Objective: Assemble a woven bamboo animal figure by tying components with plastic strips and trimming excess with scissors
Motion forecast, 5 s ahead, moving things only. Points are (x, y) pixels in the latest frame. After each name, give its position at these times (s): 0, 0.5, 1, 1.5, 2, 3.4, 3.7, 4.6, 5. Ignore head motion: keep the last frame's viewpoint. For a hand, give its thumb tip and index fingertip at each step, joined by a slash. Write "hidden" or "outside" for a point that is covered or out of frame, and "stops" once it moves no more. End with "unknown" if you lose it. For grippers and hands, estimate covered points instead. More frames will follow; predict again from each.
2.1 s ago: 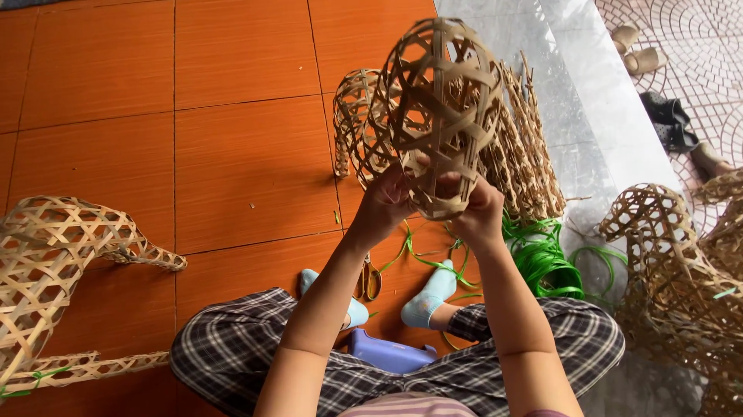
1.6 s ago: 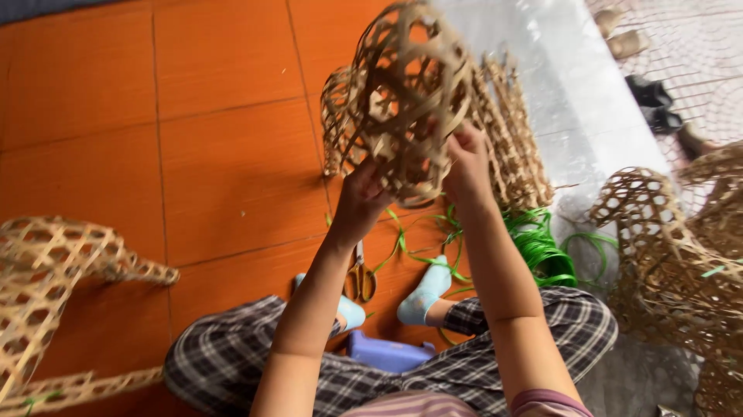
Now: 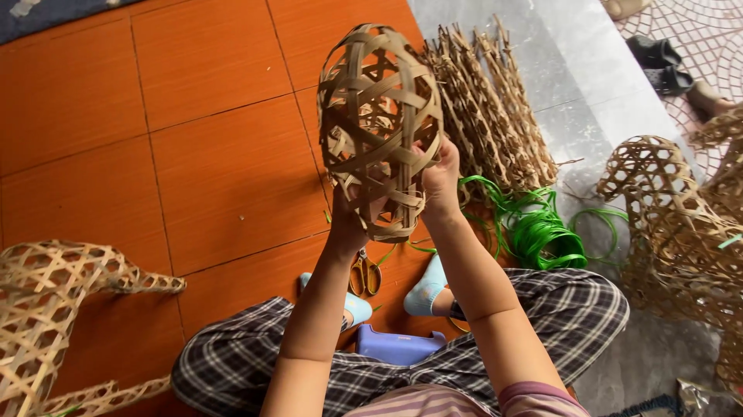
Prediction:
woven bamboo animal figure: (380, 130) (387, 126) (331, 122) (348, 105) (322, 114) (308, 129) (333, 143) (341, 123) (322, 105)
gold-handled scissors: (365, 271) (365, 271) (363, 266) (376, 264) (395, 231) (377, 230) (394, 229) (407, 201) (393, 228)
left hand: (399, 186)/(392, 169) (402, 182)/(397, 169) (403, 173)/(398, 159) (399, 191)/(382, 145) (402, 187)/(378, 144) (320, 190)/(306, 150) (357, 194)/(332, 159) (365, 168)/(365, 134) (306, 152)/(310, 117)
right hand: (397, 146)/(408, 149) (406, 162)/(410, 155) (365, 295)/(368, 284) (382, 288)/(382, 264) (388, 227)/(390, 231) (373, 231)/(357, 202) (380, 202)/(368, 197) (387, 180)/(388, 168) (387, 221)/(391, 213)

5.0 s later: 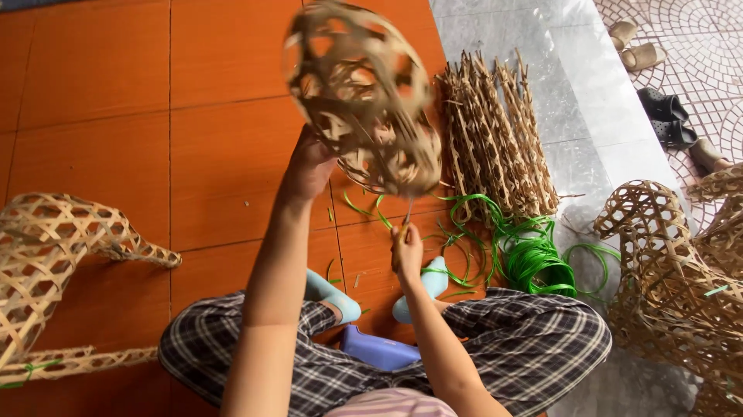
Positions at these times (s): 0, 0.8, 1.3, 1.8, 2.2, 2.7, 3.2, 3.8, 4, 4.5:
woven bamboo animal figure: (363, 102) (341, 121) (336, 103) (339, 106) (347, 107) (356, 103) (359, 105) (355, 103) (350, 102) (363, 140)
gold-handled scissors: (402, 235) (388, 261) stops
left hand: (340, 144)/(350, 111) (307, 141)/(332, 137) (332, 163)/(322, 118) (346, 159)/(330, 119) (355, 162)/(313, 118) (349, 182)/(336, 125) (358, 182)/(341, 118) (358, 177)/(340, 124) (358, 178)/(339, 124) (374, 212)/(321, 161)
right hand: (395, 227)/(400, 221) (350, 218)/(368, 185) (343, 201)/(359, 152) (347, 195)/(365, 141) (346, 196)/(378, 147) (351, 196)/(390, 142) (356, 199)/(391, 147) (360, 199)/(393, 151) (398, 174)/(401, 137) (404, 190)/(379, 181)

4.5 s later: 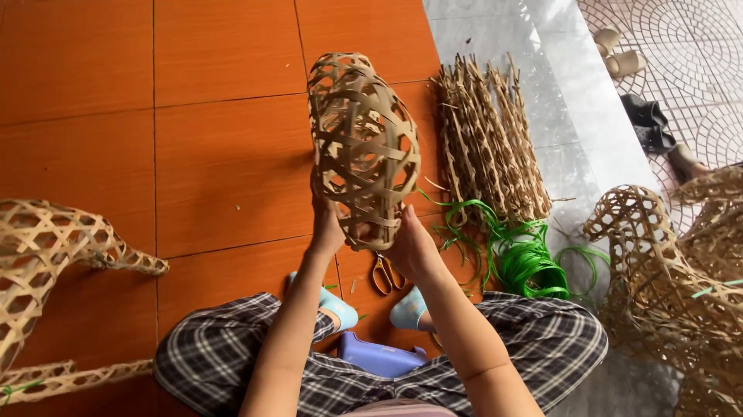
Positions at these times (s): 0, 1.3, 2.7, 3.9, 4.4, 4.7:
woven bamboo animal figure: (363, 148) (378, 182) (330, 169) (269, 153) (254, 149) (266, 150)
gold-handled scissors: (384, 271) (384, 271) (384, 271) (384, 271) (390, 258) (470, 237)
left hand: (373, 220)/(319, 168) (342, 240)/(303, 181) (286, 218)/(261, 180) (213, 200)/(212, 195) (197, 199)/(211, 200) (209, 199)/(220, 200)
right hand: (405, 200)/(380, 190) (424, 221)/(450, 204) (419, 225)/(449, 199) (431, 235)/(436, 237) (385, 271)/(392, 249) (452, 236)/(464, 220)

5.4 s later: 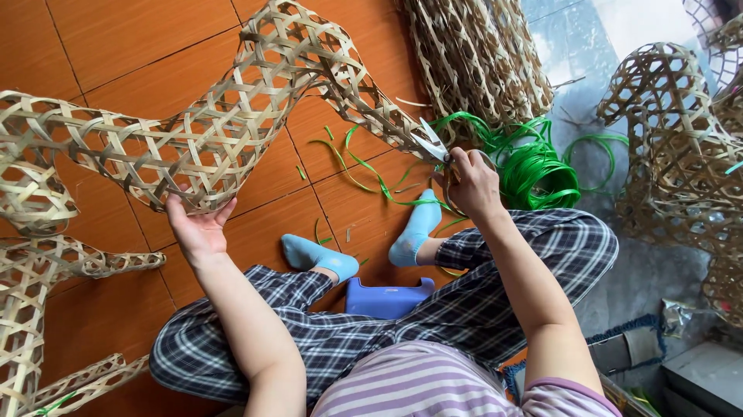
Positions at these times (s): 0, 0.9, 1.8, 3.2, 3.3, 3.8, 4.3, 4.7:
woven bamboo animal figure: (230, 127) (206, 129) (245, 140) (269, 120) (282, 117) (301, 116) (286, 112) (288, 107)
gold-handled scissors: (448, 162) (468, 174) (450, 143) (381, 224) (370, 229) (353, 235) (366, 245) (336, 219)
left hand: (174, 186)/(185, 188) (168, 197)/(183, 199) (187, 185)/(213, 192) (324, 191)/(295, 193) (331, 194)/(317, 203) (320, 187)/(310, 192) (292, 188)/(306, 196) (300, 193)/(314, 202)
right hand: (435, 172)/(448, 150) (448, 167)/(459, 150) (443, 158)/(453, 132) (367, 225)/(373, 221) (358, 229)/(367, 222) (352, 227)/(347, 232) (358, 250)/(363, 233) (341, 221)/(337, 203)

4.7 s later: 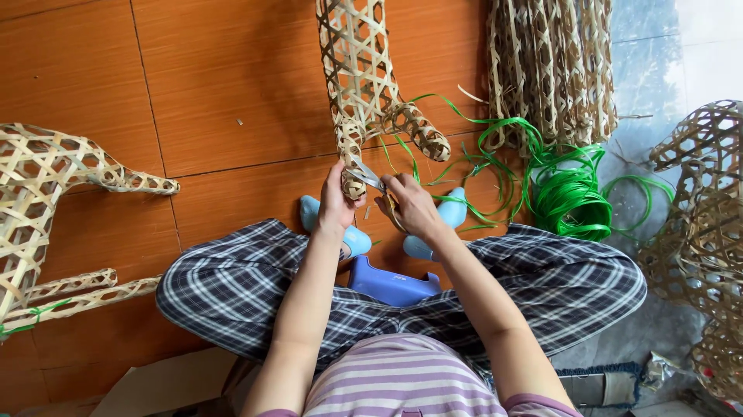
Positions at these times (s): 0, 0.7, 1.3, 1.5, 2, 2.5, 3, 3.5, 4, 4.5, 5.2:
woven bamboo animal figure: (358, 64) (379, 57) (379, 63) (379, 63) (383, 51) outside (351, 6) (348, 2) (370, 8) (366, 16) outside
gold-handled scissors: (384, 195) (386, 185) (385, 192) (391, 202) (426, 190) (412, 227) (415, 228) (406, 220) (402, 221) (458, 166) (476, 150)
left hand: (343, 157)/(355, 170) (355, 158)/(362, 174) (356, 150)/(364, 153) (359, 144)/(368, 153) (404, 127)/(403, 132) (387, 114)/(370, 105) (372, 122)/(377, 117) (365, 120)/(362, 116) (362, 122)/(365, 128) (369, 124)/(366, 126) (383, 160)/(399, 148)
right hand: (379, 197)/(380, 178) (386, 187)/(380, 171) (383, 189)/(381, 175) (385, 188)/(384, 175) (417, 178)/(417, 177) (419, 225)/(388, 219) (441, 209)/(397, 221) (422, 206)/(389, 222) (410, 208)/(386, 225) (444, 176)/(459, 158) (435, 138)/(429, 130)

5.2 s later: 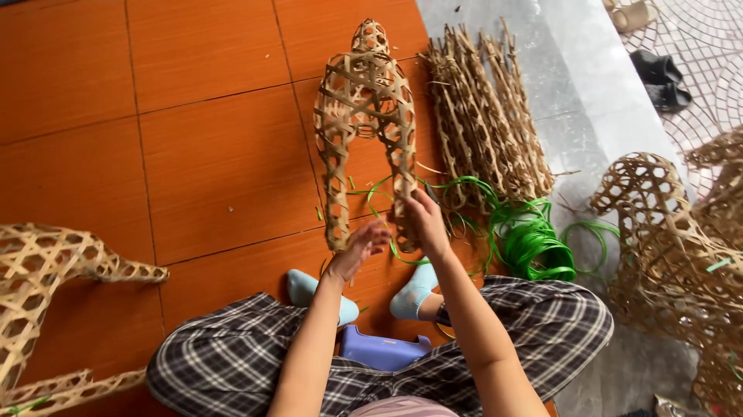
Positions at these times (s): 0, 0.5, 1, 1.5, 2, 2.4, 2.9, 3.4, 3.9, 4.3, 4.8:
woven bamboo animal figure: (366, 102) (374, 124) (414, 132) (326, 156) (346, 185) (344, 187) (350, 172) (286, 141) (313, 181) (333, 183) (320, 178)
narrow woven bamboo leg tube: hidden hidden hidden hidden hidden hidden hidden (466, 122) (295, 165) (351, 153) (387, 141)
left hand: (363, 224)/(376, 213) (365, 216)/(345, 197) (393, 233)/(399, 219) (285, 200)/(260, 170) (342, 224)/(320, 199) (336, 224)/(316, 200) (321, 226)/(301, 203) (286, 191)/(263, 192) (298, 215)/(300, 213) (330, 210)/(324, 213) (325, 207)/(309, 202)
right hand: (404, 200)/(399, 194) (413, 210)/(408, 199) (405, 202)/(434, 170) (426, 211)/(433, 175) (407, 185)/(410, 178) (415, 195)/(417, 184) (519, 170)/(521, 168) (450, 208)/(462, 199) (336, 292)/(333, 268) (382, 86)/(361, 60) (395, 117)/(369, 110)

